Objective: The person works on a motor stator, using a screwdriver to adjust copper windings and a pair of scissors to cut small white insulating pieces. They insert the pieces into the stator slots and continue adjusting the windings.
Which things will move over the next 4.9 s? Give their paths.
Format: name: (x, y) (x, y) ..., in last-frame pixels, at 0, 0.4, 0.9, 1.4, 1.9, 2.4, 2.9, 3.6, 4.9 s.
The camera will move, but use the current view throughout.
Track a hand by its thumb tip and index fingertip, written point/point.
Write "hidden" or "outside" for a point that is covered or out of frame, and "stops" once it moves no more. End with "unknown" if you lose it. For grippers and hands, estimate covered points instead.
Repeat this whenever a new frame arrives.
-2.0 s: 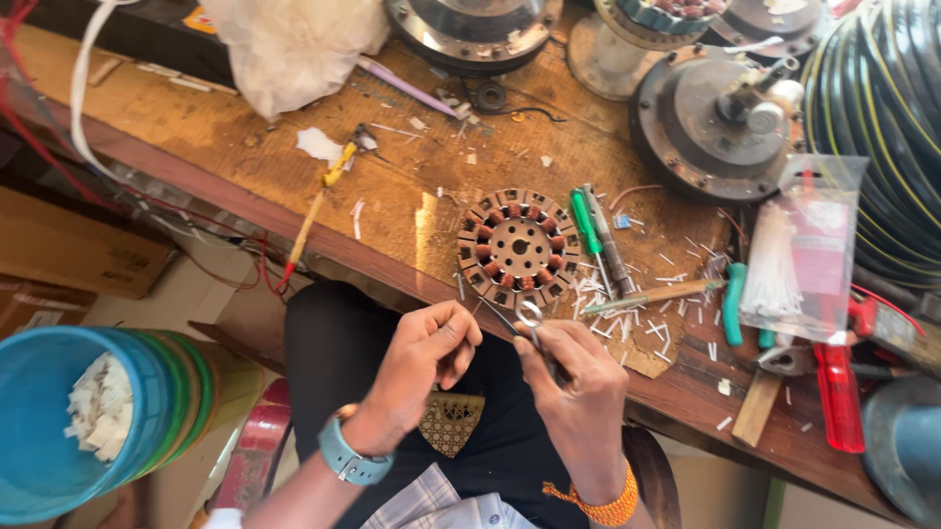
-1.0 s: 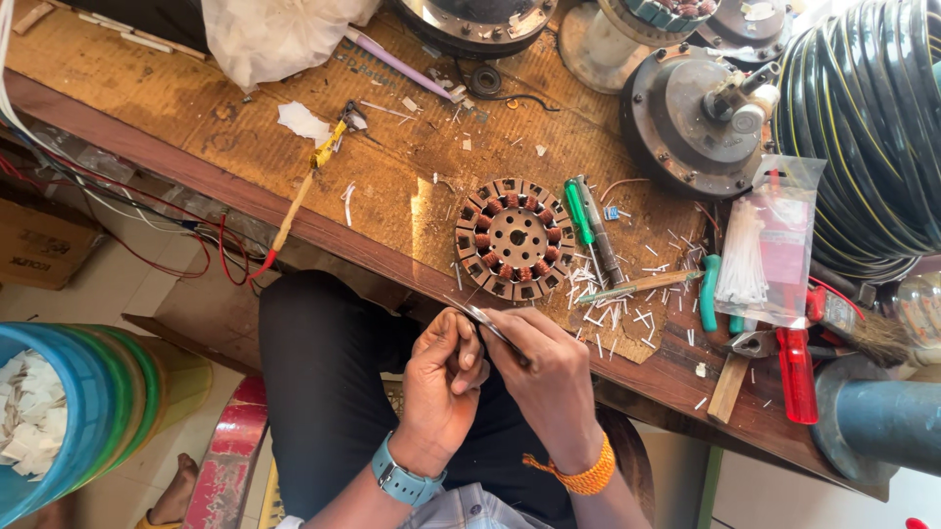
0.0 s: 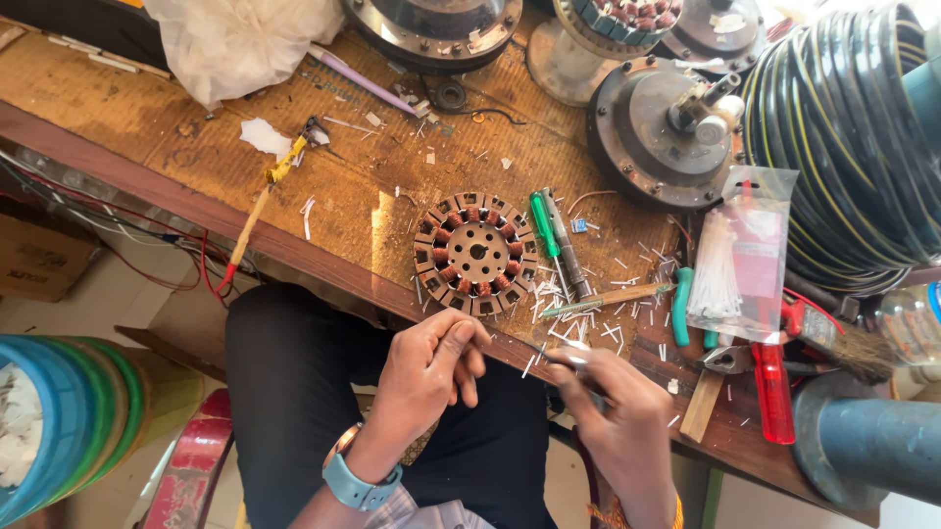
metal scissors: (570, 364) (497, 340) (473, 361) (469, 389) (527, 392) (483, 358) (466, 366) (526, 403) (662, 227)
left hand: (469, 324)/(487, 342) (455, 346)/(467, 365) (435, 368)/(451, 386) (429, 371)/(446, 383) (399, 365)/(408, 339) (420, 352)/(430, 372) (428, 357)/(438, 373) (418, 370)/(426, 389) (328, 405)/(342, 393)
right hand: (558, 370)/(562, 350) (497, 351)/(499, 327) (479, 373)/(473, 352) (468, 391)/(463, 367) (506, 395)/(511, 373) (474, 364)/(478, 346) (476, 373)/(470, 351) (519, 409)/(521, 395) (539, 365)/(413, 317)

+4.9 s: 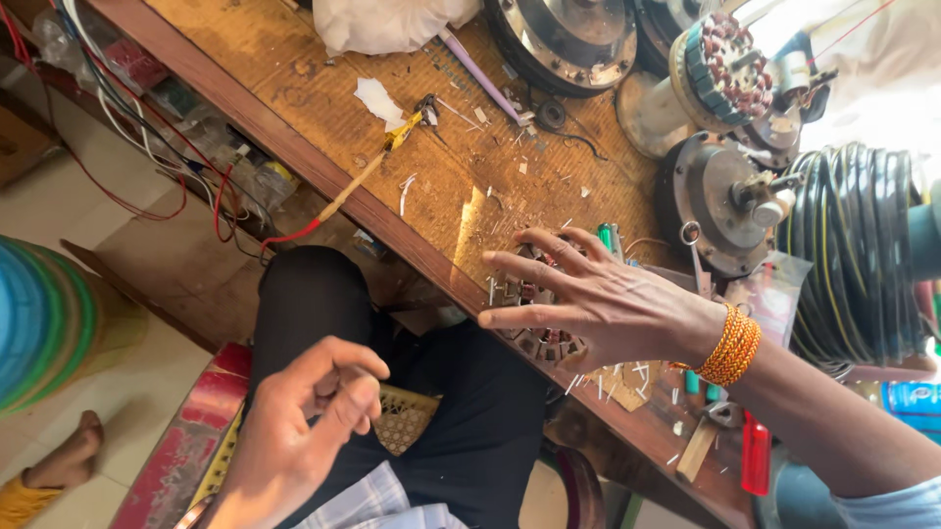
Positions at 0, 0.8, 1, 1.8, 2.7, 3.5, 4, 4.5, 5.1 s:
round stator with copper windings: (541, 301) (538, 290) (539, 290) (577, 291) (529, 287) stops
left hand: (371, 387)/(380, 376) (469, 343)/(598, 284) (488, 351)/(596, 261) (579, 276)/(607, 162) (563, 305)/(570, 282) (555, 298)/(559, 289) (558, 302)/(558, 295) (562, 299)/(559, 296) (568, 298)/(569, 285)
right hand: (568, 386)/(472, 317) (684, 468)/(701, 456) (690, 473)/(706, 457) (560, 316)/(575, 258) (580, 297)/(572, 304) (578, 294)/(568, 300) (580, 296)/(570, 299) (593, 321)/(596, 302) (587, 307)/(585, 289)

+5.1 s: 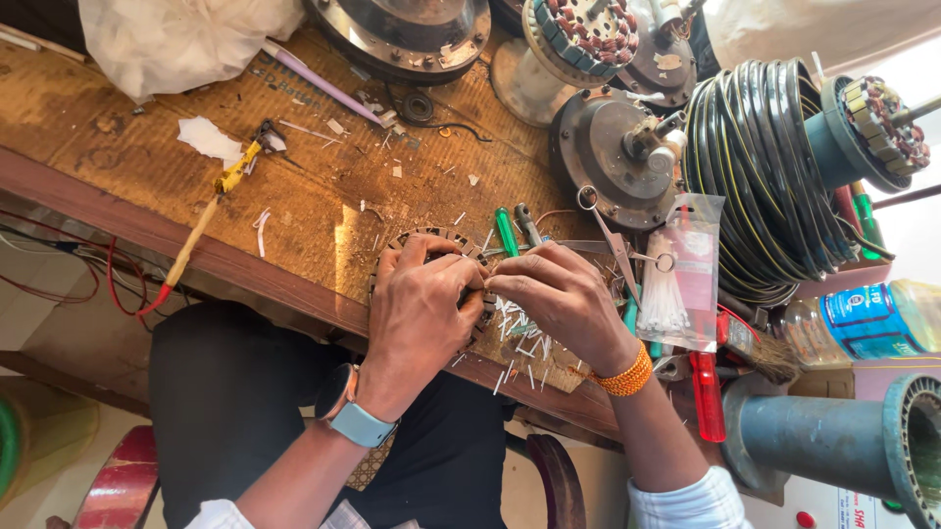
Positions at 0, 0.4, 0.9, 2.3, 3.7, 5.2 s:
right hand: (502, 296)/(492, 278) (499, 277)/(495, 290) (512, 299)/(494, 280) (511, 271)/(506, 248) (500, 274)/(493, 302) (513, 267)/(498, 280)

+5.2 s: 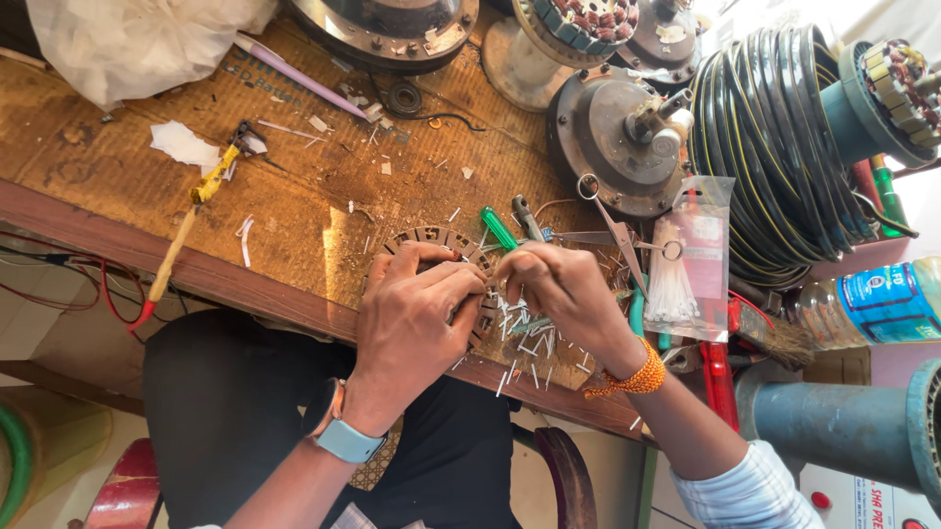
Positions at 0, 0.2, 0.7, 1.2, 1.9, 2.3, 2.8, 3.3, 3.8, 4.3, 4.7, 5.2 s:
right hand: (513, 259)/(498, 274) (510, 291)/(489, 274) (514, 272)/(494, 297) (500, 303)/(507, 247) (510, 301)/(486, 278) (501, 284)/(494, 302) (510, 306)/(490, 289) (512, 287)/(503, 260) (497, 280)/(494, 298) (496, 309)/(491, 286) (514, 288)/(509, 256) (503, 297)/(506, 288)

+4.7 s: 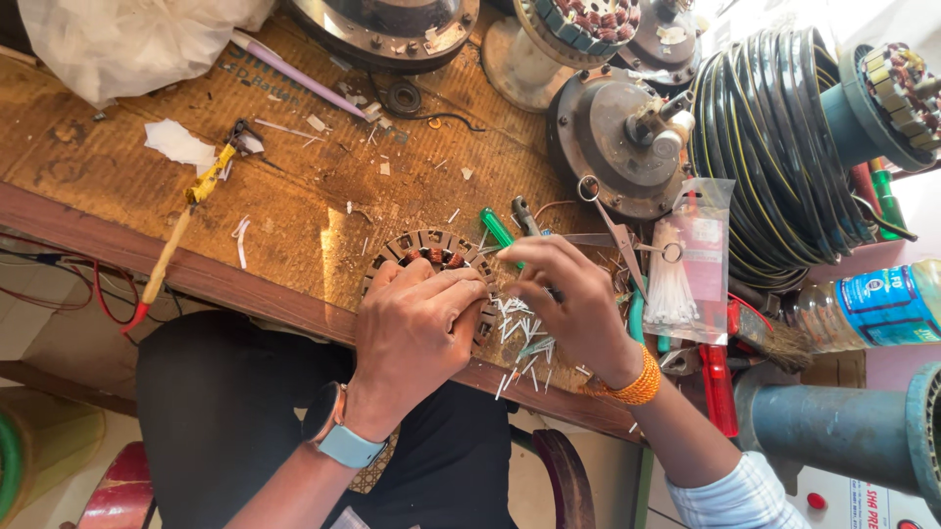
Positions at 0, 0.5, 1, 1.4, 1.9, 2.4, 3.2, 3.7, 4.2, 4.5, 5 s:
right hand: (514, 290)/(509, 258) (502, 298)/(505, 290) (510, 307)/(489, 287) (502, 296)/(499, 302) (513, 313)/(497, 287) (521, 279)/(513, 267) (510, 294)/(511, 270) (522, 275)/(501, 291) (502, 313)/(504, 295) (520, 279)/(506, 274) (506, 301)/(501, 311)

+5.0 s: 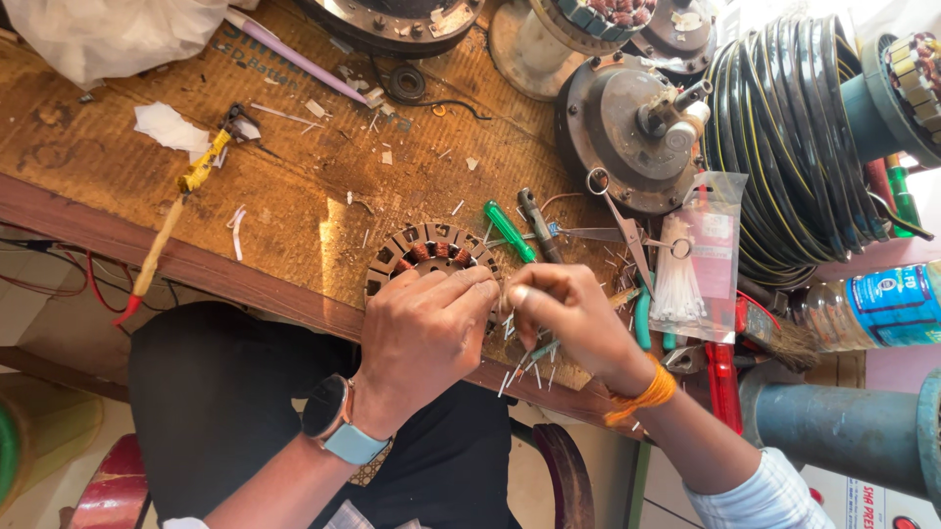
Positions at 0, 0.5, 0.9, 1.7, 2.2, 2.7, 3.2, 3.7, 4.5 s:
round stator with copper windings: (434, 289) (433, 291) (434, 291) (432, 292) (434, 291) (427, 293) (413, 284) (404, 277) (398, 273)
left hand: (483, 305)/(490, 292) (484, 297)/(490, 284) (486, 306)/(492, 291) (487, 305)/(492, 293) (488, 306)/(492, 294) (476, 304)/(485, 284) (462, 301)/(467, 282) (452, 295)/(456, 266) (441, 289)/(450, 263)
right hand: (509, 295)/(504, 305) (518, 311)/(505, 289) (523, 295)/(518, 264) (524, 289)/(515, 277) (510, 301)/(513, 293) (517, 316)/(504, 291) (487, 295)/(481, 305) (498, 305)/(486, 284) (496, 298)/(480, 283)

